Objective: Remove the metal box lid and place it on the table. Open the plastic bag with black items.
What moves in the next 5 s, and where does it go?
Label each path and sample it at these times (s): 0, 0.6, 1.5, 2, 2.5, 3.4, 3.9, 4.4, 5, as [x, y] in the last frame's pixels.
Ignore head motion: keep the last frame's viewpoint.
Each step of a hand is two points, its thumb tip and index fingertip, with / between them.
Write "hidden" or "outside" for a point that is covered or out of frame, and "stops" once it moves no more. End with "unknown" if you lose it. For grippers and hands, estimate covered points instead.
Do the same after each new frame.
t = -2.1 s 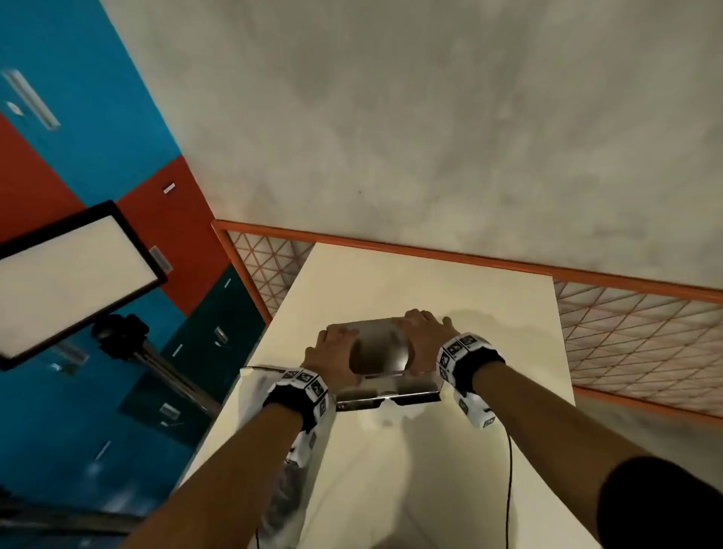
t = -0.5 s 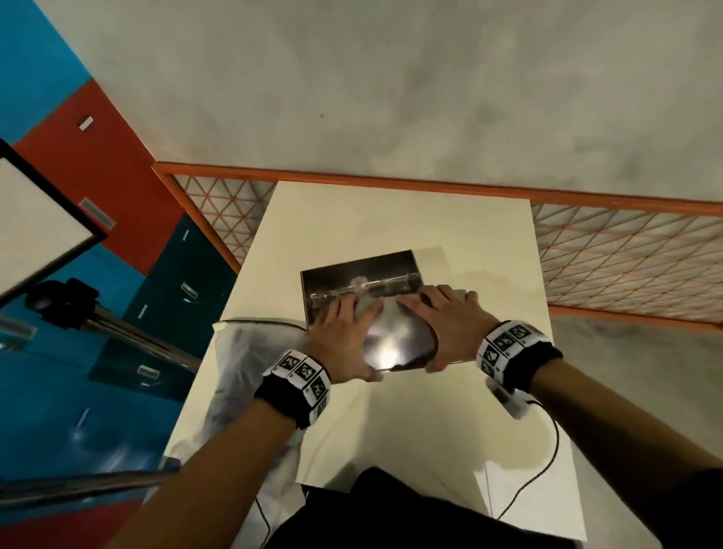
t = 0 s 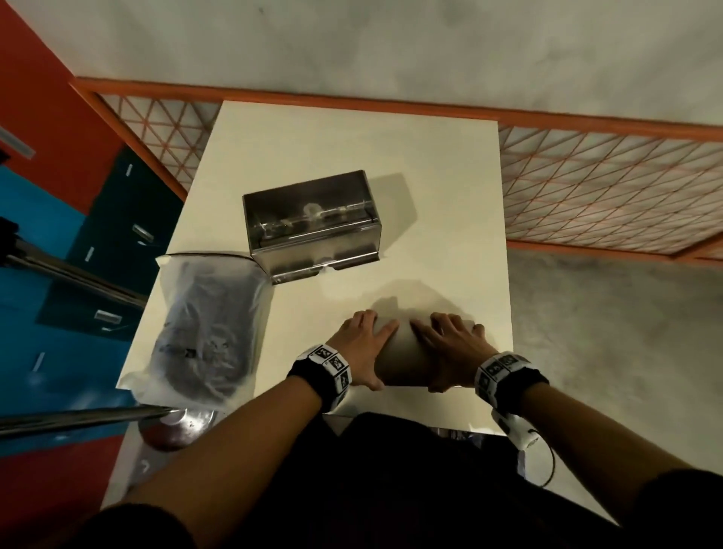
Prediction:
flat metal box lid: [409, 354] [425, 368] [403, 361] [430, 339] stops
translucent plastic zip bag: [206, 331] [206, 331] [206, 331] [181, 313] [173, 323] [130, 291] [138, 284] [157, 296] [167, 296]
bundle of black straws: [206, 334] [206, 334] [206, 334] [211, 321] [213, 345] [190, 314] [210, 305] [227, 311] [235, 302]
left hand: [384, 389]/[392, 320] [394, 403]/[402, 337] [391, 376]/[383, 331] [228, 319]/[223, 303] [200, 319]/[171, 306] [181, 297]/[141, 286] [198, 304]/[176, 278] [200, 287]/[176, 264] [201, 275]/[137, 231]
right hand: [429, 394]/[413, 321] [437, 408]/[426, 341] [416, 373]/[417, 340] [290, 335]/[294, 336] [230, 322]/[246, 320] [184, 314]/[194, 280] [195, 298]/[211, 275] [226, 293]/[229, 250] [254, 238]/[255, 251]

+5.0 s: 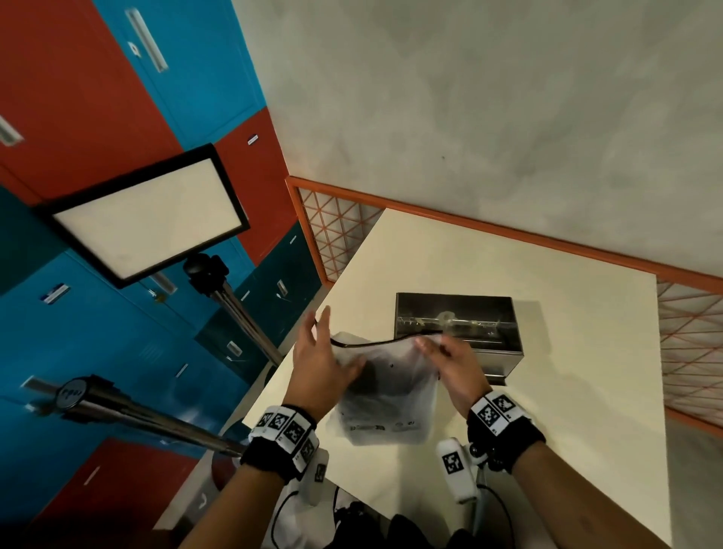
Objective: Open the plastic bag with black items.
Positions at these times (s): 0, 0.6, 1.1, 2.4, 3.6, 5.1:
translucent plastic zip bag: [386, 388] [401, 401] [400, 390] [387, 389] [378, 399] [381, 396]
bundle of black straws: [384, 391] [401, 403] [400, 393] [387, 392] [376, 402] [378, 399]
left hand: [363, 358]/[330, 309] [425, 335]/[422, 330] [392, 336]/[394, 335] [348, 334]/[352, 333] [317, 348]/[320, 347] [325, 347]/[331, 335]
right hand: [419, 341]/[414, 351] [431, 329]/[414, 329] [440, 325]/[433, 340] [413, 330]/[413, 337] [363, 340]/[369, 345] [346, 336]/[347, 337]

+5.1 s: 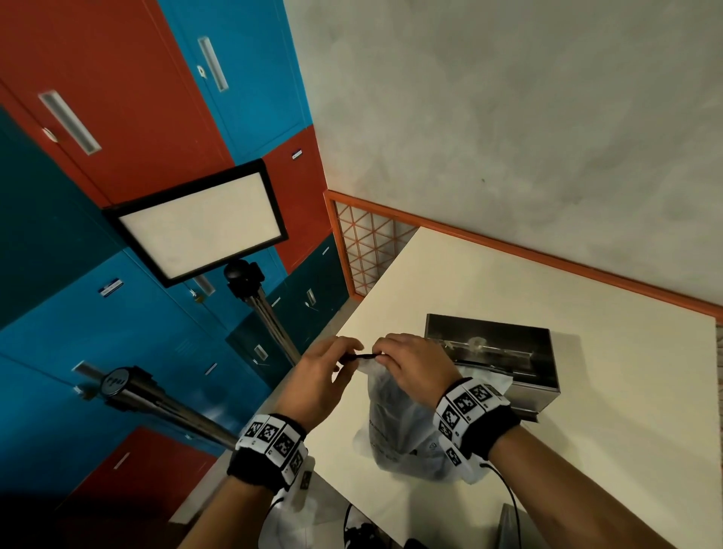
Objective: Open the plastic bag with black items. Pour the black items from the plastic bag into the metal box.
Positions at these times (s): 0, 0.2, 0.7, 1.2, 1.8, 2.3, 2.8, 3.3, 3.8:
translucent plastic zip bag: [408, 420] [407, 419] [397, 416] [398, 418] [399, 411] [393, 409] [390, 420] [387, 419] [393, 416]
bundle of black straws: [404, 423] [404, 422] [397, 422] [396, 418] [391, 374] [386, 375] [384, 391] [381, 392] [388, 384]
left hand: [354, 363]/[361, 352] [355, 360]/[363, 355] [324, 358]/[338, 355] [336, 361]/[345, 357] [349, 380]/[365, 339] [354, 398]/[362, 342] [355, 366]/[368, 373] [331, 364]/[339, 365] [351, 370]/[349, 395]
right hand: [376, 355]/[376, 356] [378, 361]/[368, 353] [401, 363]/[401, 363] [434, 369]/[443, 371] [449, 391]/[438, 370] [442, 404]/[419, 374] [413, 368]/[423, 363] [411, 383]/[406, 384] [415, 374]/[416, 383]

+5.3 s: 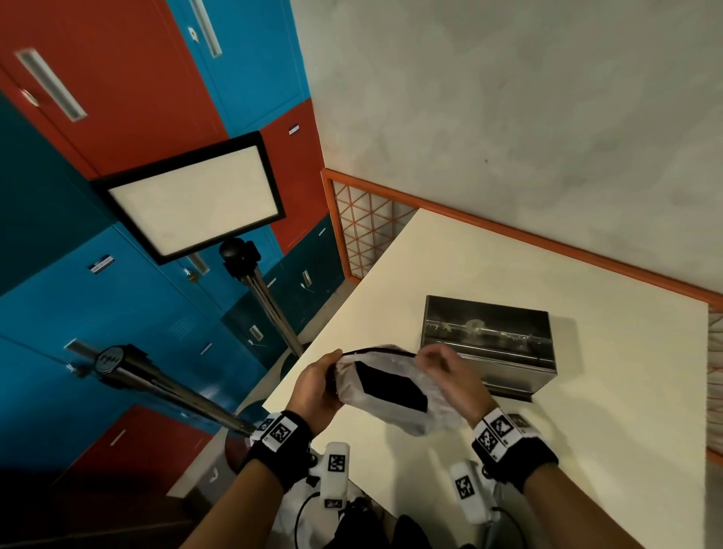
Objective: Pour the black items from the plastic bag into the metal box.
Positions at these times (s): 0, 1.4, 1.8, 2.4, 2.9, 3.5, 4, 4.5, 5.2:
translucent plastic zip bag: [395, 396] [398, 392] [402, 405] [401, 407] [400, 412] [399, 385] [399, 381] [400, 388] [399, 397]
bundle of black straws: [391, 387] [399, 382] [398, 388] [391, 394] [395, 396] [388, 353] [392, 347] [394, 353] [393, 368]
left hand: [341, 355]/[354, 362] [356, 347]/[372, 357] [363, 362]/[377, 378] [386, 356]/[391, 369] [360, 364]/[362, 381] [355, 348]/[348, 368] [379, 369]/[382, 380] [378, 364]/[379, 374] [355, 368]/[356, 371]
right hand: [415, 360]/[416, 358] [428, 374]/[401, 344] [442, 368]/[430, 361] [439, 373]/[431, 373] [419, 374]/[417, 361] [437, 379]/[423, 366] [421, 380]/[422, 384] [420, 413]/[415, 387] [434, 422]/[424, 404]

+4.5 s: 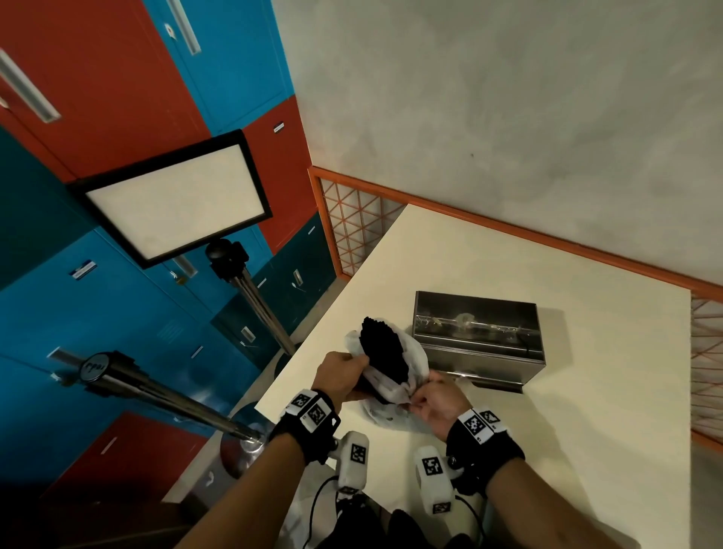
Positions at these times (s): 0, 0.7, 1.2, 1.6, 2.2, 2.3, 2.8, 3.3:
translucent plastic zip bag: [391, 385] [391, 394] [400, 404] [387, 400] [393, 413] [392, 411] [403, 405] [419, 412]
bundle of black straws: [384, 350] [384, 365] [389, 379] [382, 382] [383, 405] [386, 404] [394, 399] [390, 419]
left hand: [369, 361]/[370, 371] [346, 366]/[347, 369] [357, 375]/[354, 380] [330, 370]/[335, 377] [354, 367]/[367, 380] [350, 362]/[367, 373] [347, 380]/[357, 362] [384, 398]/[374, 374]
right hand: [411, 409]/[406, 383] [426, 417]/[416, 400] [411, 373]/[414, 375] [429, 381]/[426, 379] [405, 372]/[404, 384] [414, 372]/[411, 381] [430, 365]/[427, 383] [439, 431]/[424, 383]

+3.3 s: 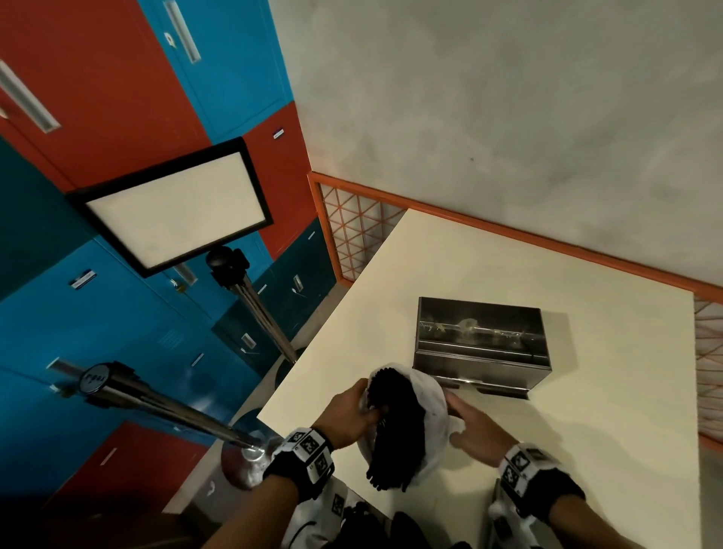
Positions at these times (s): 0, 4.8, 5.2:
translucent plastic zip bag: [425, 421] [464, 409] [478, 417]
bundle of black straws: [395, 428] [437, 386] [452, 395]
left hand: [389, 407]/[379, 382] [431, 401]/[425, 346] [449, 430]/[447, 349]

